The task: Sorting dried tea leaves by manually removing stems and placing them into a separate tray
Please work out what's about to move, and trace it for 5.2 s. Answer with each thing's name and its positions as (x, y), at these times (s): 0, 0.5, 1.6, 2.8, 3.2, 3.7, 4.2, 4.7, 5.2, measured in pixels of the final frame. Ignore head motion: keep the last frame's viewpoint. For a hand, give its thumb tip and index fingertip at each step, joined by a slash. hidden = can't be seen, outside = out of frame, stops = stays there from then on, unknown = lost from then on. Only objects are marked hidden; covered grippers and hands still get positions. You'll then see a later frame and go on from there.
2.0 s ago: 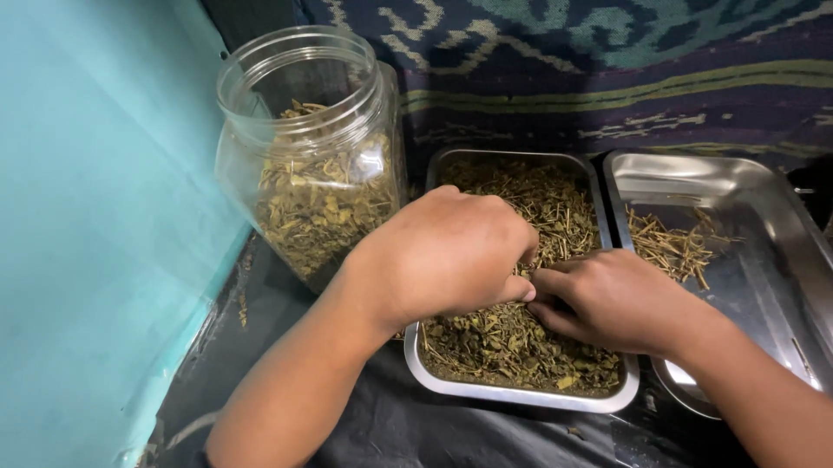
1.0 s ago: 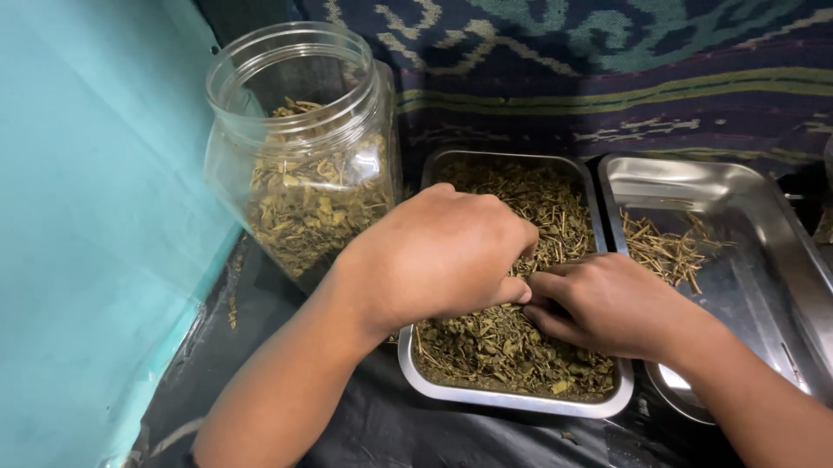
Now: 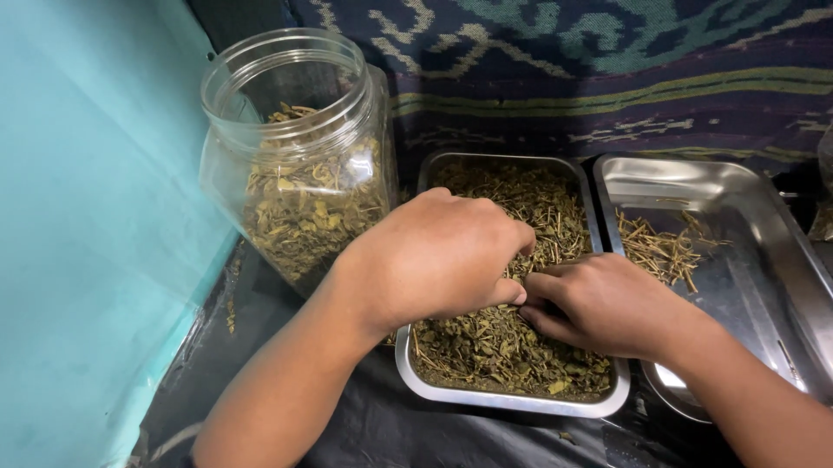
left hand: (519, 298)/(505, 261) (523, 300)/(507, 268) (522, 302)/(508, 267) (519, 309)/(502, 281) (522, 309)/(501, 281) (514, 301)/(502, 275) (522, 306)/(505, 269) stops
right hand: (527, 314)/(542, 307) (523, 312)/(549, 310) (524, 312)/(547, 308) (527, 315)/(539, 294) (527, 313)/(544, 302) (539, 316)/(552, 310) (529, 310)/(554, 311) (527, 311)/(545, 308) (551, 315)/(575, 308)

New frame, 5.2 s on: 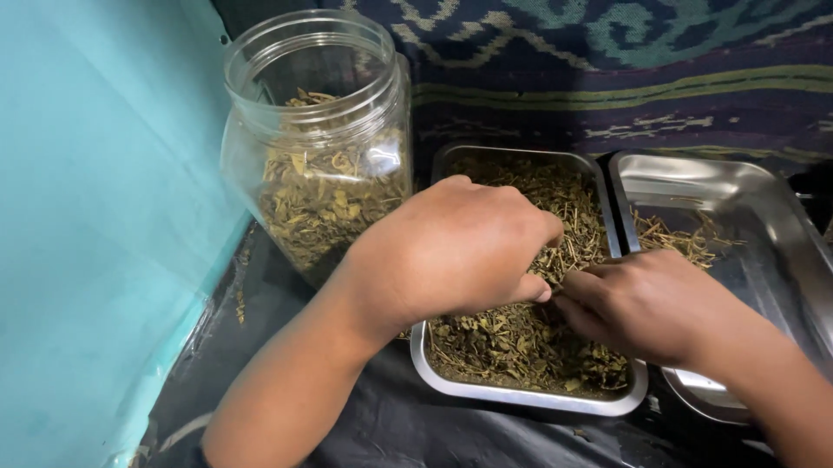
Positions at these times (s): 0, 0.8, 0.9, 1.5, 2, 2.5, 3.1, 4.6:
small dried tea stem: (554, 292) (652, 260) hidden hidden hidden hidden hidden hidden
right hand: (567, 311)/(592, 304) (649, 265)/(692, 259) (647, 258)/(670, 244) (556, 326)/(568, 311) (558, 320)/(572, 314) (556, 318)/(577, 315) (557, 318)/(555, 289) (554, 317)/(545, 289)

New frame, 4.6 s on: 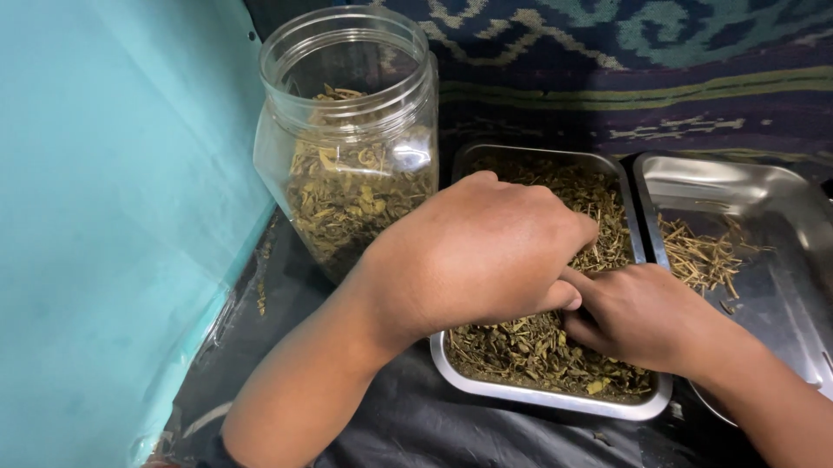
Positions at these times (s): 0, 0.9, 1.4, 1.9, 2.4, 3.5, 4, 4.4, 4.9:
thin dried tea stem: hidden hidden hidden hidden hidden (590, 264) (625, 252) (627, 249) hidden
left hand: (560, 282)/(542, 266) (561, 287)/(543, 270) (559, 283)/(545, 263) (561, 290)/(545, 268) (566, 291)/(547, 265) (579, 303)/(561, 268) (558, 254)/(525, 280) (620, 256)/(569, 267) (567, 274)/(542, 256)
right hand: (575, 318)/(567, 290) (577, 318)/(562, 285) (568, 318)/(577, 295) (568, 309)/(568, 280) (554, 309)/(579, 314) (602, 272)/(596, 264) (641, 257)/(629, 251) (652, 262)/(635, 250) (722, 256)/(756, 262)

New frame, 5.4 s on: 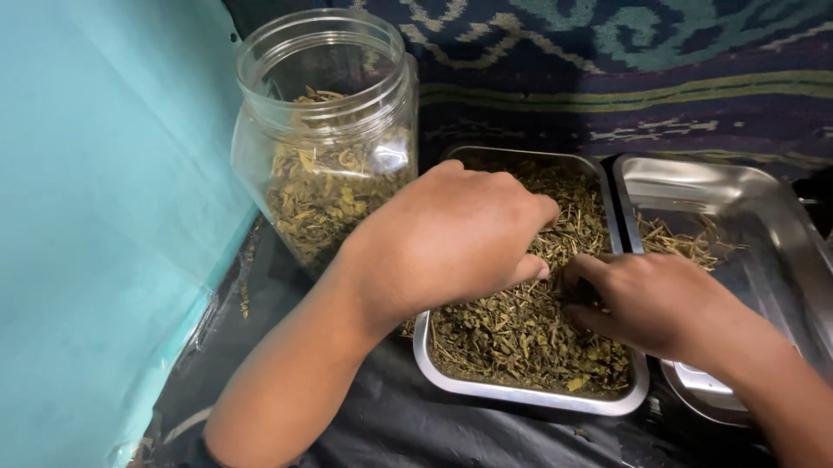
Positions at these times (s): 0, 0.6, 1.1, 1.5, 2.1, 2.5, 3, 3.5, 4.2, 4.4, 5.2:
left hand: (540, 271)/(521, 241) (544, 281)/(526, 249) (547, 286)/(528, 251) (548, 288)/(526, 258) (547, 281)/(540, 240) (544, 280)/(535, 242) (545, 286)/(530, 248) (545, 287)/(532, 250) (547, 288)/(528, 256) (548, 288)/(527, 258) (550, 288)/(534, 254)

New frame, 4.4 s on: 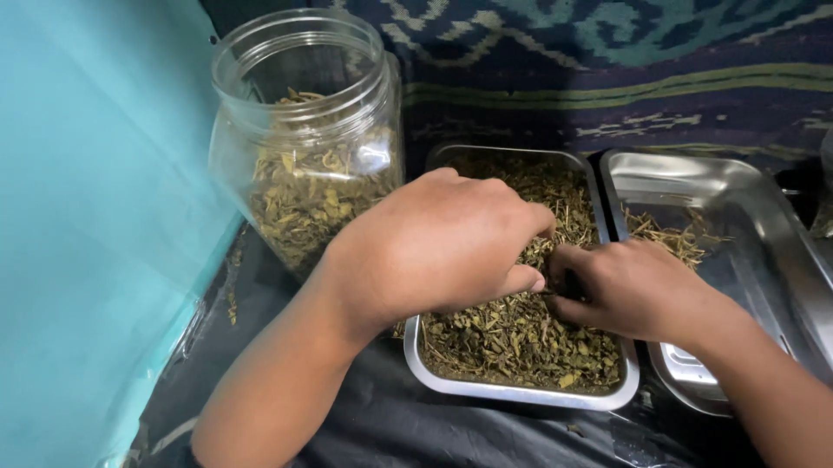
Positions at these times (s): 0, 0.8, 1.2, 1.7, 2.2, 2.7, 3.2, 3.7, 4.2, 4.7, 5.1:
short dried tea stem: hidden hidden hidden hidden hidden (545, 290) (568, 262) (564, 253) (598, 248) hidden hidden
left hand: (536, 285)/(514, 255) (538, 284)/(522, 251) (536, 284)/(512, 251) (538, 288)/(520, 254) (532, 274)/(517, 246) (520, 294)/(502, 268) (537, 251)/(526, 228) (547, 249)/(533, 221) (546, 257)/(522, 225) (544, 251)/(516, 228) (542, 246)/(522, 218)
right hand: (556, 305)/(562, 280) (554, 302)/(568, 281) (555, 304)/(566, 281) (556, 303)/(565, 283) (557, 304)/(561, 277) (555, 296)/(569, 293) (581, 273)/(597, 272) (586, 272)/(570, 251) (636, 275)/(601, 252) (609, 297)/(591, 267) (587, 297)/(578, 292)

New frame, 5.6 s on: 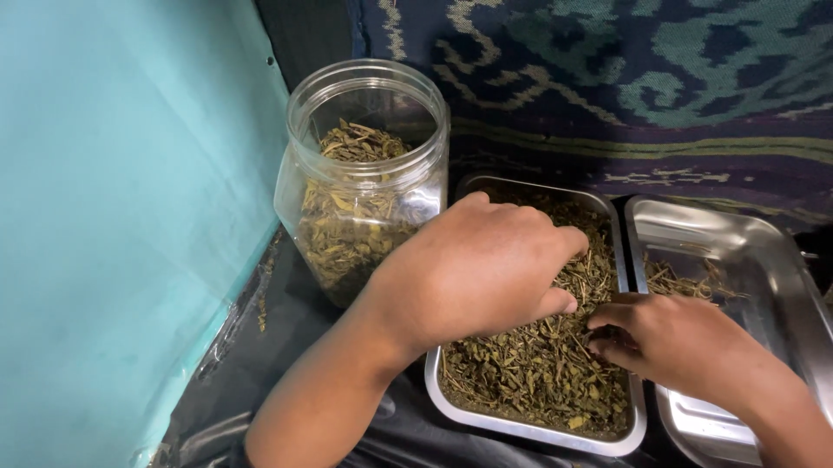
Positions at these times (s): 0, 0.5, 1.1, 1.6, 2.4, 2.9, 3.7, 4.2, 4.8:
left hand: (569, 305)/(553, 273) (576, 314)/(562, 281) (583, 324)/(570, 293) (584, 323)/(565, 294) (588, 340)/(567, 307) (592, 341)/(573, 304) (598, 352)/(579, 309) stops

